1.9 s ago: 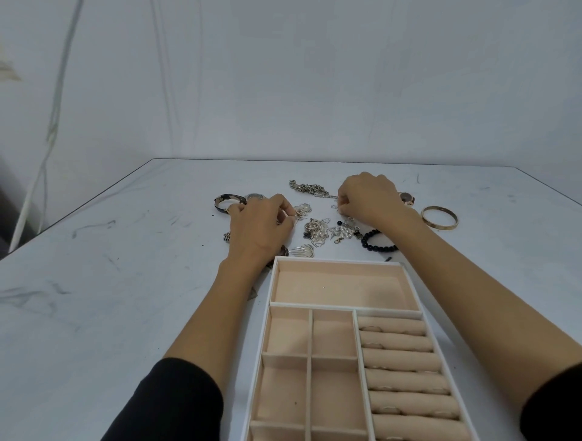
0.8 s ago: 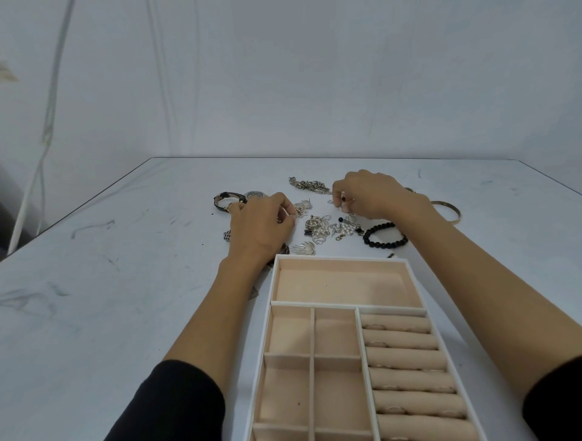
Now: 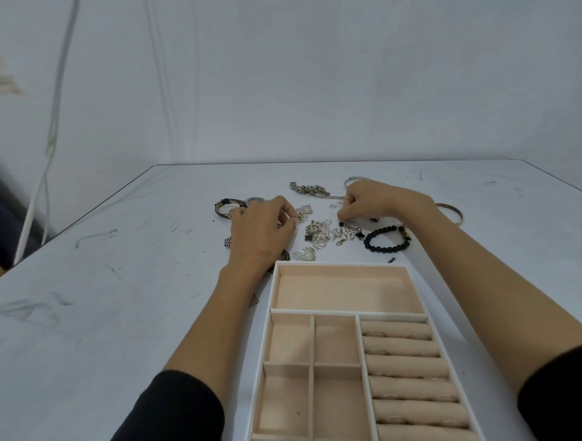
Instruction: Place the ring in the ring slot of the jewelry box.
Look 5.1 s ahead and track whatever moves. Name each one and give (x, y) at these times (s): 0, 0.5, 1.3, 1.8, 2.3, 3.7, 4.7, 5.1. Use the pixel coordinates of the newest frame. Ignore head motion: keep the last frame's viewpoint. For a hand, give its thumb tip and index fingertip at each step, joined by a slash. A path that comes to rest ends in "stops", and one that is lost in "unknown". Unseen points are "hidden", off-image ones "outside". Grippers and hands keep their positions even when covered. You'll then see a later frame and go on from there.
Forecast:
thin metal ring: hidden (340, 199) (374, 264) (436, 407) (440, 420) (448, 436) stops
thin metal ring: hidden (294, 195) (336, 262) (339, 287) (335, 292) (350, 305) outside outside
left hand: (293, 214)/(294, 215) (293, 194)/(294, 196) (345, 271)/(344, 265) (348, 306)/(349, 301) (347, 307)/(348, 302) (368, 332)/(368, 322) outside outside
right hand: (343, 219)/(361, 208) (339, 200)/(350, 196) (382, 297)/(387, 275) outside outside (507, 406)/(474, 319) (474, 383)/(471, 315) (474, 383)/(471, 315)

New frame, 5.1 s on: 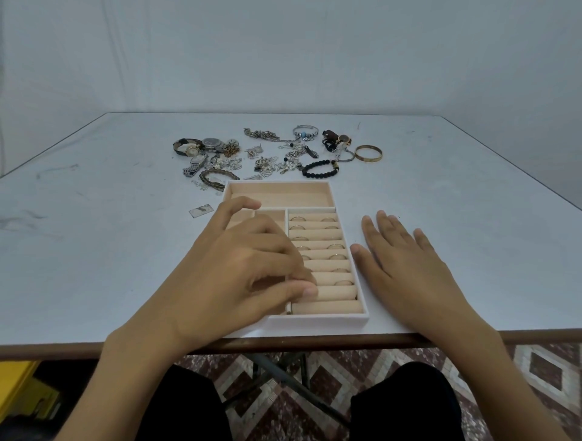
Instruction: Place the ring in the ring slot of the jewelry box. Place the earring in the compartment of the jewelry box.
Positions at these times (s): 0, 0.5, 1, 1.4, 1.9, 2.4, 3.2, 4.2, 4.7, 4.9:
silver fan-shaped earring: hidden hidden hidden hidden (259, 166) (237, 127) (234, 122) (229, 156) (232, 183) (231, 188)
textured metal hoop: hidden hidden hidden hidden hidden hidden hidden (267, 217) (266, 228) (266, 230)
left hand: (323, 284)/(321, 285) (317, 280)/(319, 278) (244, 158)/(247, 158) (265, 172)/(261, 169) (260, 155)/(252, 161) (238, 113)/(228, 126) (231, 107)/(228, 115) (227, 145)/(225, 149) (232, 171)/(233, 175) (231, 173)/(233, 179)
right hand: (357, 241)/(365, 207) (357, 241)/(366, 206) (356, 241)/(365, 204) (361, 239)/(360, 202) (347, 232)/(354, 219) (290, 154)/(284, 159) (267, 145)/(264, 148) (263, 219)/(256, 208) (260, 229)/(258, 214) (267, 204)/(264, 210)

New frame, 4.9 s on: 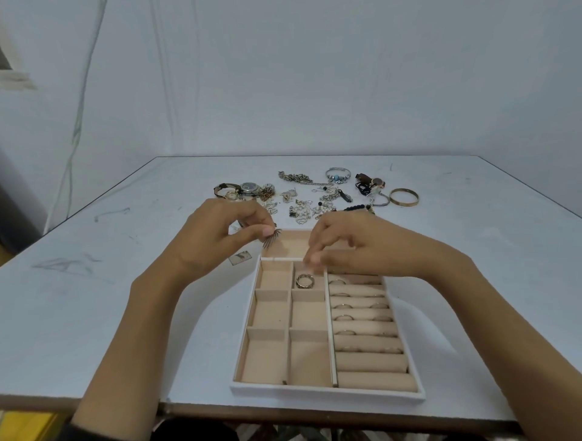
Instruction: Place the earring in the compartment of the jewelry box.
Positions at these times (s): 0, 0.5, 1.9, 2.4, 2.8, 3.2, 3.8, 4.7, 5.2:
silver fan-shaped earring: (271, 237) (270, 252) (274, 281) stops
pearl bracelet with black charm: (324, 210) (324, 210) (324, 210) (324, 210) (324, 210) (324, 210) (321, 210) (322, 180) (303, 239)
left hand: (273, 226)/(274, 231) (279, 240)/(278, 243) (286, 253)/(286, 252) (291, 211)/(293, 211) (306, 217)/(296, 214) (293, 204)/(290, 212) (290, 168)/(287, 181) (280, 168)/(277, 181) (279, 168)/(281, 179)
right hand: (307, 257)/(304, 262) (389, 269)/(386, 240) (412, 292)/(389, 243) (385, 276)/(389, 243) (386, 274)/(388, 242) (370, 234)/(372, 232) (329, 203)/(327, 200) (329, 148)/(325, 149) (312, 197)/(302, 199)

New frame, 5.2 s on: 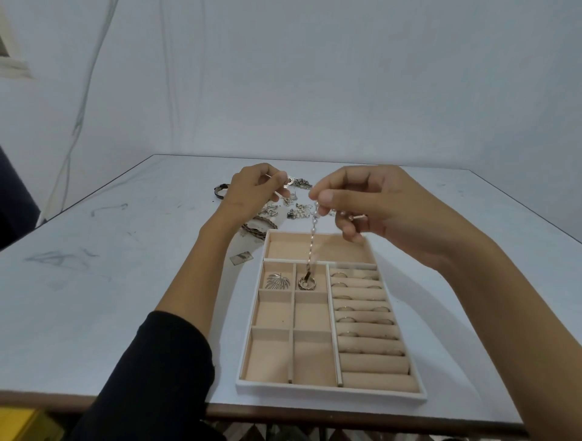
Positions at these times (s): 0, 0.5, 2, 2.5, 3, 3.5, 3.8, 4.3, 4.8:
small silver drop earring: (289, 182) (288, 184) (290, 191) (292, 196) (292, 199) (292, 203) (293, 205) (294, 206) (302, 212)
pearl bracelet with black charm: (312, 241) (308, 295) (307, 312) (305, 314) (302, 315) (310, 314) (308, 318) (314, 317) (314, 317)
left hand: (284, 171)/(285, 182) (283, 174)/(284, 185) (285, 180)/(286, 191) (286, 182)/(286, 194) (289, 188)/(288, 198) (290, 192)/(289, 202) (291, 194)/(288, 205) (292, 192)/(290, 201) (294, 206)/(297, 211)
right hand: (322, 200)/(312, 202) (313, 262)/(306, 266) (310, 296)/(305, 295) (295, 300)/(297, 292) (289, 312)/(288, 293) (297, 301)/(294, 283) (301, 305)/(295, 294) (340, 274)/(331, 263) (405, 300)/(389, 257)

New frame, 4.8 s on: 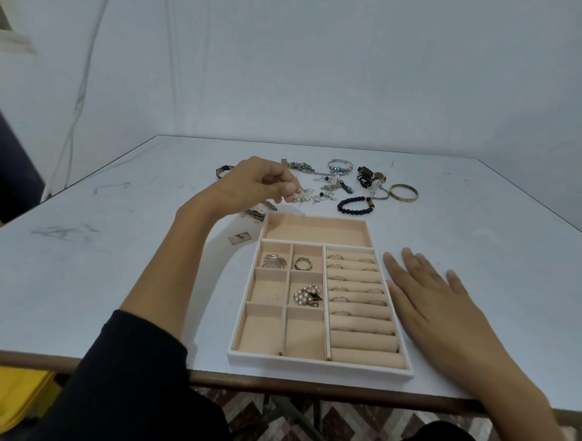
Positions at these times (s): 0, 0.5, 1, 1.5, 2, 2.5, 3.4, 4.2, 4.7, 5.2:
small silver drop earring: (301, 195) (268, 291) stops
pearl bracelet with black charm: (300, 196) (300, 196) (300, 196) (300, 196) (304, 195) (289, 180) (286, 135) (286, 147) (285, 151) (269, 227)
dangling earring with black stone: (323, 195) (323, 195) (323, 195) (323, 195) (323, 195) (323, 195) (321, 175) (329, 206) (320, 245) (320, 255)
left hand: (293, 188)/(297, 192) (275, 280)/(283, 277) (280, 285)/(276, 274) (290, 200)/(293, 199) (300, 199)/(298, 198) (290, 155)/(293, 162) (275, 90)/(279, 98) (278, 109)/(282, 114) (279, 103)/(285, 110) (267, 183)/(275, 184)
right hand: (398, 282)/(386, 241) (389, 279)/(386, 243) (391, 280)/(386, 243) (397, 278)/(384, 243) (397, 277)/(381, 243) (356, 197)/(349, 191) (325, 172)/(326, 174) (333, 194)/(327, 189) (323, 243)/(317, 234) (323, 248)/(316, 240)

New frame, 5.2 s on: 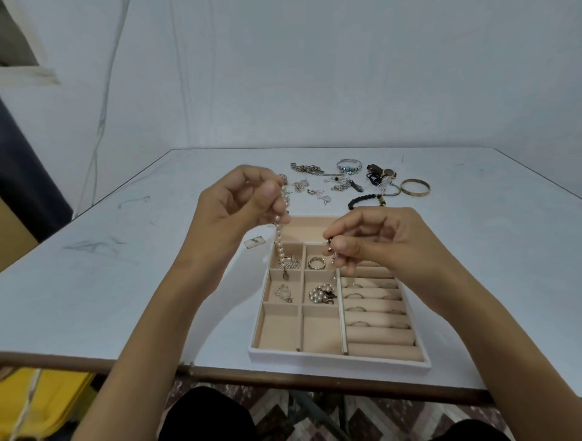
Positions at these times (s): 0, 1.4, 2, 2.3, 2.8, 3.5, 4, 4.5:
pearl bracelet with black charm: (279, 229) (285, 289) (285, 298) (288, 293) (286, 294) (281, 293) stops
dangling earring with black stone: (331, 253) (331, 253) (330, 255) (330, 256) (330, 254) (323, 294) (321, 328) (320, 338)
left hand: (275, 187)/(283, 188) (296, 274)/(286, 275) (303, 289)/(296, 274) (290, 283)/(300, 276) (299, 274)/(297, 272) (260, 265)/(263, 239) (258, 275)/(264, 242) (258, 275)/(263, 244)
right hand: (334, 246)/(326, 239) (333, 248)/(327, 241) (332, 250)/(325, 244) (331, 251)/(325, 244) (332, 250)/(325, 244) (330, 287)/(320, 276) (317, 323)/(304, 320) (326, 313)/(302, 324)

